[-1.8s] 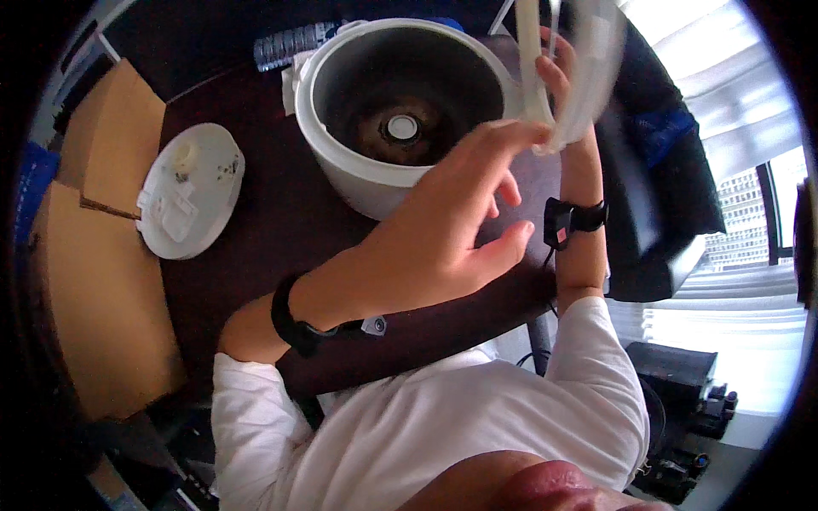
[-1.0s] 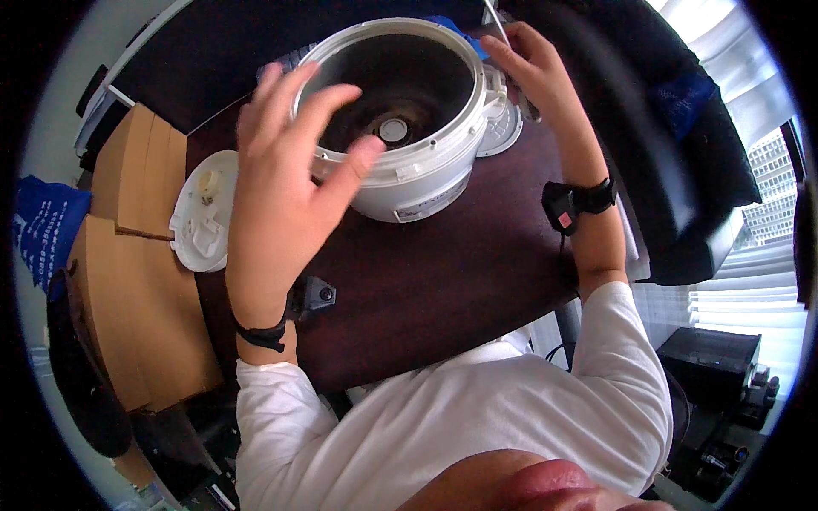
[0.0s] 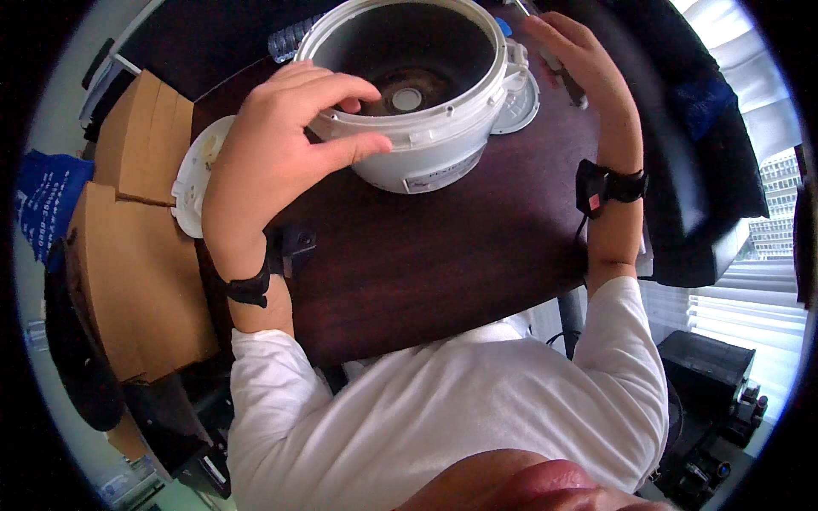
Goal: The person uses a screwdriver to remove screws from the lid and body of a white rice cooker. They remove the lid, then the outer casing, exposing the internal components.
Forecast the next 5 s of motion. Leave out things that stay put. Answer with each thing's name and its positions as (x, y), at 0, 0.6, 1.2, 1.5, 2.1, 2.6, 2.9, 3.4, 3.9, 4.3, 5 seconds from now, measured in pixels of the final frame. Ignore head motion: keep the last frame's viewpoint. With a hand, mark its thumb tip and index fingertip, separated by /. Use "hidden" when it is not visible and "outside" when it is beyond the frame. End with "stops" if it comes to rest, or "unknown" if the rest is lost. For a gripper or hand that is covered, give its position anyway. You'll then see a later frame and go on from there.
white rice cooker body: (406, 100) (406, 100) (406, 100) (406, 100) (406, 100) (402, 88) (366, 76) (331, 111) (339, 109) (356, 118) (363, 138)
white hinged lid ring: (403, 66) (392, 75) (412, 72) (513, 21) (384, 70) (385, 49) (345, 75) (288, 119) (248, 159) (271, 172) (284, 187)
gray-handled screwdriver: (552, 57) (572, 74) (556, 91) (566, 94) (566, 94) (566, 94) (566, 94) (559, 88) (567, 75) (565, 161) (573, 202)
left hand: (379, 138)/(362, 101) (367, 118)/(346, 82) (411, 102)/(363, 44) (482, 35)/outside (258, 218)/(103, 95) (447, 135)/(405, 101) (305, 43)/(278, 55) (217, 81)/(228, 93) (240, 82)/(246, 80) (268, 117)/(270, 99) (348, 186)/(338, 143)
right hand: (527, 20)/(522, 33) (557, 72)/(561, 71) (552, 99)/(559, 82) (512, 92)/(531, 31) (493, 75)/(492, 33) (520, 68)/(504, 58) (520, 75)/(499, 74) (537, 92)/(563, 73) (555, 76)/(570, 70) (592, 160)/(564, 139) (584, 211)/(567, 198)

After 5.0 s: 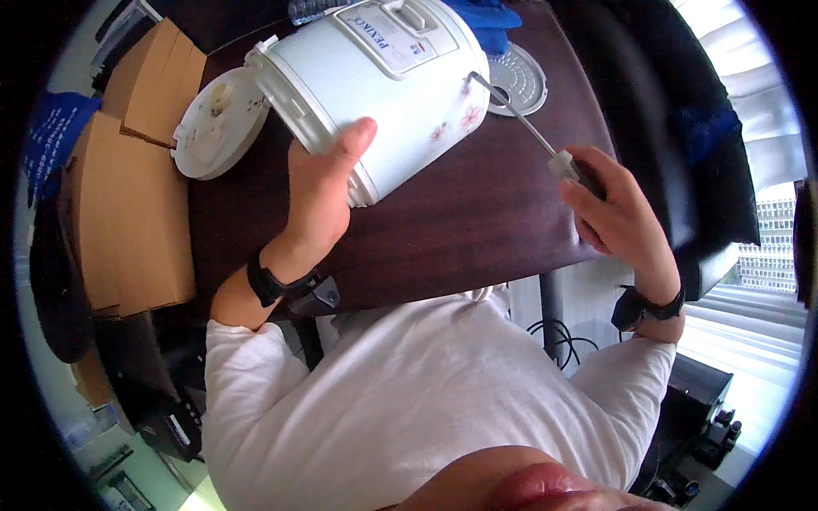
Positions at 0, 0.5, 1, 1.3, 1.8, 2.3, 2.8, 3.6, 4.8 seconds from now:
white rice cooker body: (377, 92) (390, 97) (423, 97) (386, 96) (414, 120) (430, 137) (402, 132) (389, 112) (399, 108)
white hinged lid ring: (300, 121) (324, 136) (364, 169) (322, 154) (356, 186) (369, 203) (350, 194) (330, 208) hidden
gray-handled screwdriver: (557, 158) (562, 191) (570, 177) (564, 167) (570, 206) (565, 212) (570, 183) (560, 195) (478, 238)
left hand: (362, 119)/(355, 92) (417, 182)/(413, 149) (352, 106)/(327, 90) (420, 57)/outside (458, 105)/outside (439, 115)/(457, 12) (406, 99)/outside (390, 134)/(417, 23) (382, 69)/(354, 12)
right hand: (568, 175)/(554, 167) (572, 191)/(539, 210) (579, 175)/(543, 197) (564, 166)/(530, 192) (577, 201)/(542, 229) (565, 202)/(532, 232) (560, 158)/(530, 187) (549, 174)/(527, 224) (475, 246)/(467, 272)

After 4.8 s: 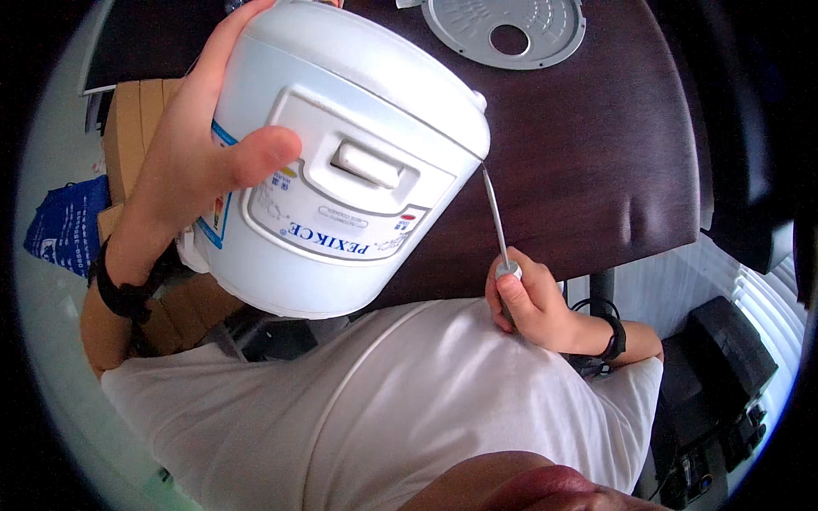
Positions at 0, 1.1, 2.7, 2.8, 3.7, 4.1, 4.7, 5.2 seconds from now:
white rice cooker body: (343, 160) (327, 174) (323, 181) (322, 180) (330, 173) (328, 166) (330, 183) (319, 164)
white hinged lid ring: hidden hidden (254, 282) (254, 280) (260, 275) (259, 270) (273, 289) (258, 269)
gray-handled screwdriver: (505, 255) (567, 238) (519, 273) (518, 273) (526, 262) (522, 266) (538, 309) (510, 257)
left hand: (272, 155)/(261, 10) (311, 130)/(275, 5) (345, 198)/outside (343, 202)/(243, 0) (342, 189)/(235, 27) (340, 186)/(232, 27) (359, 208)/(267, 19) (356, 188)/(253, 9)
right hand: (496, 274)/(493, 288) (565, 235)/(589, 292) (521, 264)/(524, 305) (519, 264)/(522, 305) (525, 253)/(534, 302) (525, 263)/(529, 304) (529, 309)/(536, 342) (508, 264)/(515, 302)

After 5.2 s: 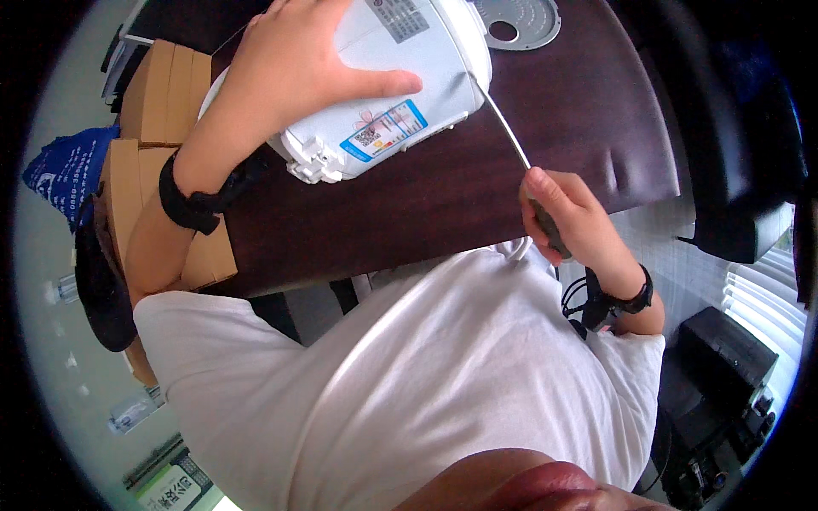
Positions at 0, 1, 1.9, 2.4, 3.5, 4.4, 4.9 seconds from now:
white rice cooker body: (377, 74) (374, 84) (387, 93) (377, 89) (388, 95) (382, 76) (374, 64)
white hinged lid ring: (297, 156) (281, 158) (301, 173) (298, 174) (328, 208) (341, 195) (341, 182)
gray-handled screwdriver: (527, 169) (520, 163) (535, 183) (540, 168) (582, 159) (551, 94) (513, 85)
left hand: (409, 87)/outside (391, 82)/outside (410, 97)/outside (378, 88)/outside (389, 134)/outside (395, 107)/outside (380, 88)/outside
right hand: (527, 168)/(534, 222) (516, 163)/(534, 224) (530, 175)/(558, 249) (530, 162)/(567, 230) (586, 175)/(597, 222) (534, 96)/(566, 141) (494, 88)/(517, 137)

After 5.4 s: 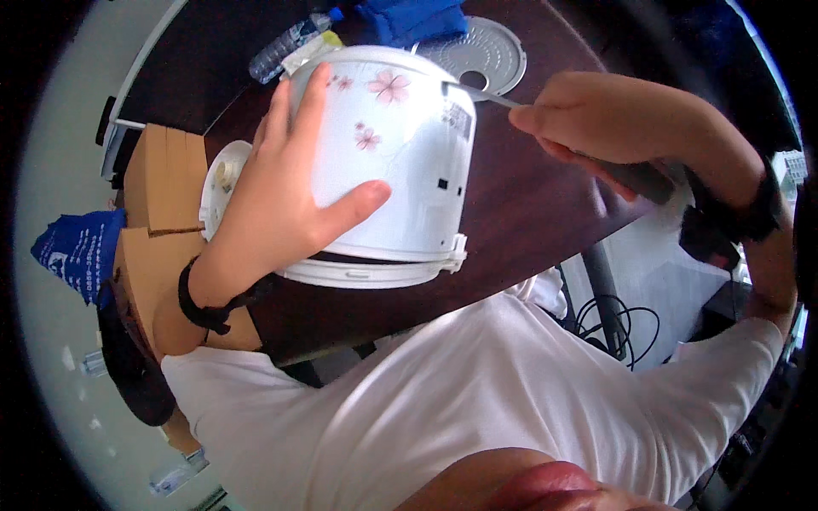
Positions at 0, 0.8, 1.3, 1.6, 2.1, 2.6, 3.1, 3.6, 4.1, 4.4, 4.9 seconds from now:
white rice cooker body: (373, 156) (391, 151) (377, 154) (376, 156) (382, 151) (381, 150) (399, 168) (421, 176) (430, 185) (433, 182) (433, 198)
white hinged lid ring: (358, 273) (357, 278) (346, 278) (347, 278) (354, 273) (356, 276) (369, 292) (355, 285) (372, 303) (372, 299) (339, 297)
gray-handled screwdriver: (543, 121) (494, 104) (508, 130) (498, 133) (501, 116) (497, 109) (515, 148) (558, 103) (512, 114) (520, 115) (630, 115)
left hand: (377, 191)/(325, 67) (358, 199)/(323, 61) (334, 201)/(297, 72) (333, 200)/(292, 77) (350, 203)/(302, 74) (353, 199)/(306, 70) (357, 206)/(321, 81) (371, 211)/(382, 72) (427, 243)/(425, 102) (430, 241)/(427, 101) (403, 240)/(396, 90)
right hand: (517, 116)/(577, 159) (508, 115)/(567, 158) (517, 135)/(559, 175) (507, 141)/(559, 184) (505, 129)/(575, 172) (506, 119)/(568, 161) (527, 156)/(570, 184) (515, 125)/(510, 100) (489, 186)/(510, 159) (499, 177)/(526, 164) (615, 135)/(605, 86)

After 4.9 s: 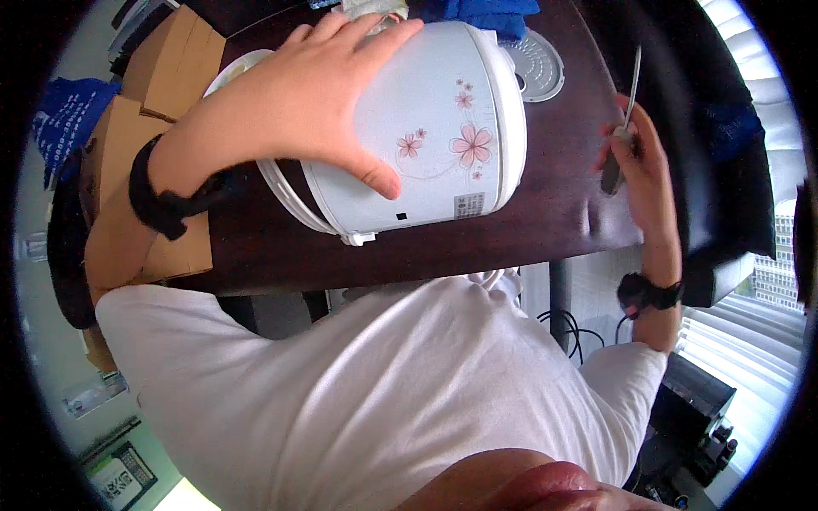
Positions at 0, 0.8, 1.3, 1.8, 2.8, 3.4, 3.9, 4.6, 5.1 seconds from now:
white rice cooker body: (415, 128) (403, 85) (412, 87) (413, 93) (421, 93) (437, 81) (425, 77) (438, 98) (436, 93)
white hinged lid ring: (288, 198) (303, 184) (315, 174) (291, 165) (283, 145) (279, 131) (285, 124) (295, 142) (298, 153)
gray-handled screwdriver: (624, 130) (578, 128) (547, 128) (534, 172) (542, 193) (584, 121) (571, 170) (549, 185) (547, 148)
left hand: (371, 165)/(418, 21) (399, 134)/(416, 6) (407, 116)/(408, 0) (413, 112)/outside (417, 109)/outside (442, 104)/outside (431, 86)/outside (448, 108)/outside (451, 87)/outside
right hand: (605, 143)/(608, 100) (484, 71)/(481, 52) (536, 136)/(536, 96) (523, 192)/(517, 156) (540, 190)/(519, 181) (576, 104)/(554, 102) (570, 169)/(547, 168) (536, 175)/(521, 188) (525, 124)/(519, 146)

